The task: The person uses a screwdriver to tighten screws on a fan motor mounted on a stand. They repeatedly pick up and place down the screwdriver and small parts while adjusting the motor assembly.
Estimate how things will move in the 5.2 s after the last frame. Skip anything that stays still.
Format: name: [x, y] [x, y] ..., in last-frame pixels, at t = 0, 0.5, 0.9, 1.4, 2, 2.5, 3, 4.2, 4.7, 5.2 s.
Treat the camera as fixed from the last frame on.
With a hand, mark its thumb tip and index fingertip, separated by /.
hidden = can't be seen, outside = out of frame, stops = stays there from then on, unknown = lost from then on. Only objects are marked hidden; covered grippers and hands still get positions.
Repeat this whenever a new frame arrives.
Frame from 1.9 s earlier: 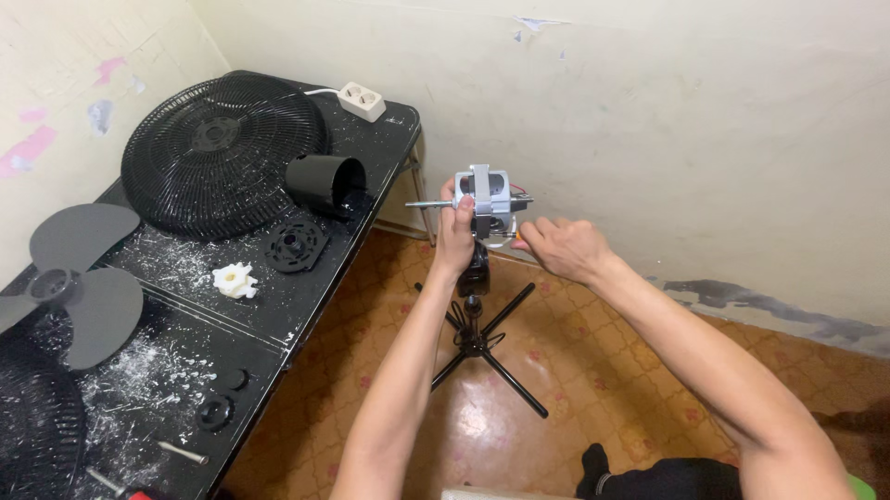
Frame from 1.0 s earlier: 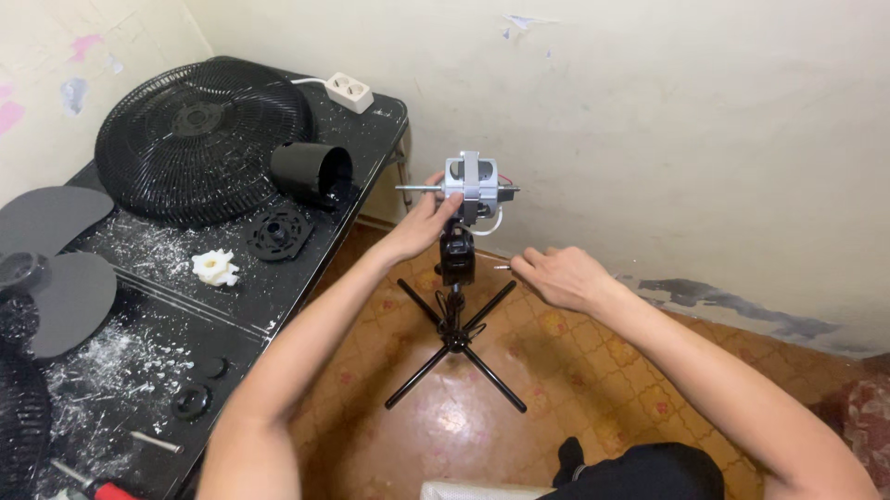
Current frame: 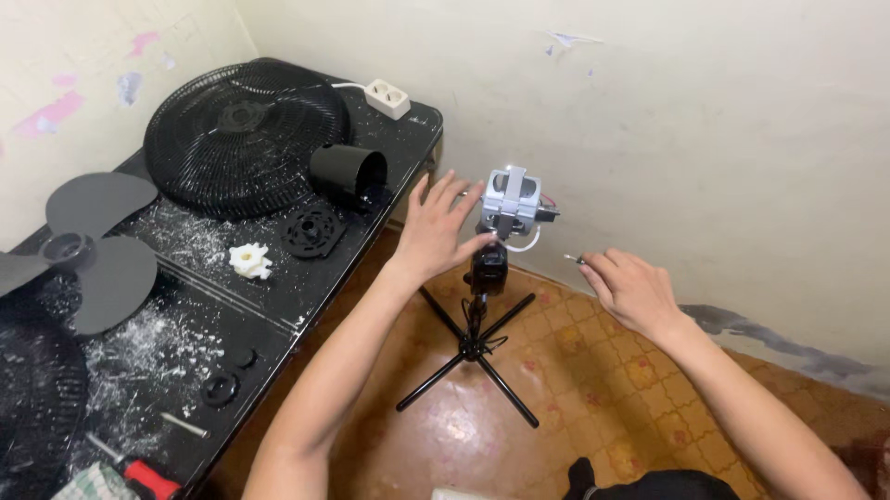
small orange-red screwdriver: [580, 261] [562, 190] [549, 225] [436, 266] [289, 313] [219, 384] hidden hidden hidden hidden
silver fan motor on black stand: [512, 199] [500, 201] [484, 196] [471, 211] stops
left hand: [495, 239]/[480, 181] [518, 242]/[476, 174] [457, 213]/[457, 169] [375, 251]/[374, 227] [128, 356]/[124, 340] [58, 464]/[52, 453] [105, 427]/[98, 416] [119, 365]/[118, 362] [75, 367]/[77, 363] [56, 365]/[58, 355]
right hand: [586, 269]/[589, 260] [550, 187]/[537, 184] [555, 212]/[544, 224] [447, 264]/[445, 253] [282, 291]/[282, 291] [184, 366]/[198, 361] [242, 294]/[253, 284] [197, 290]/[195, 279] [151, 332]/[147, 328] [167, 326]/[161, 321]

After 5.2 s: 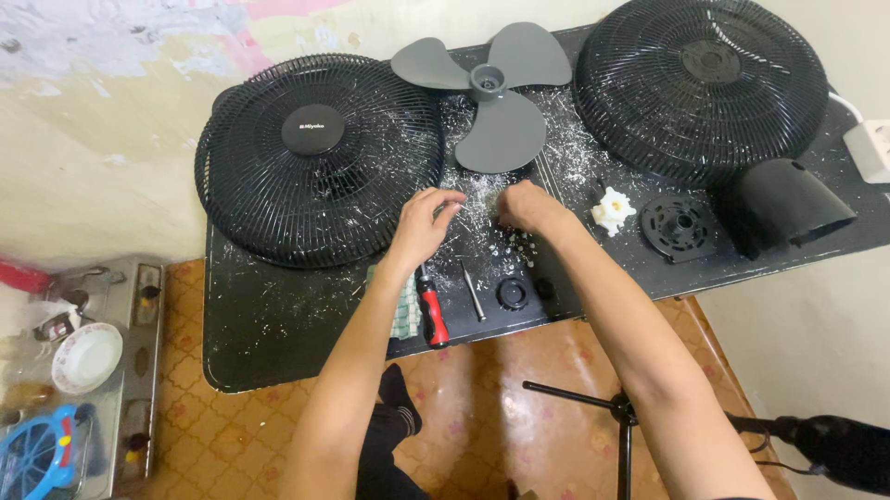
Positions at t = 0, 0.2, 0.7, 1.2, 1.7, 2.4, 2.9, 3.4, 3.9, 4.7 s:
small metal screws: hidden hidden [492, 206] [654, 278] [756, 405] [772, 447] [780, 448] [773, 443] [769, 442] hidden
left hand: [456, 205]/[461, 198] [463, 198]/[471, 190] [478, 189]/[483, 184] [614, 240]/[686, 240] [743, 325]/[854, 359] [758, 367]/[869, 401] [768, 370]/[871, 400] [769, 367]/[863, 391] [755, 361]/[857, 385] [788, 390]/outside
right hand: [505, 223]/[503, 214] [509, 220]/[505, 211] [541, 211]/[535, 208] [654, 326]/[652, 304] [816, 432]/[833, 412] outside outside outside outside outside/[828, 498]

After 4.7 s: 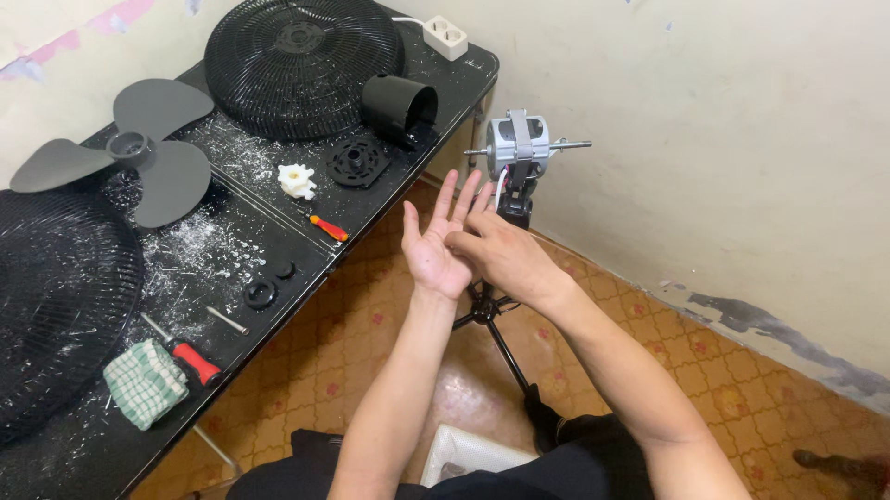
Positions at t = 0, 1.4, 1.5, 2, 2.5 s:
left hand: [404, 201]/[456, 169] [527, 231]/[526, 215] [526, 231]/[523, 213] [474, 189]/[473, 181] [497, 201]/[495, 200]
right hand: [469, 259]/[450, 242] [532, 233]/[531, 216] [537, 233]/[538, 218] [566, 191]/[563, 179] [556, 182]/[556, 175]

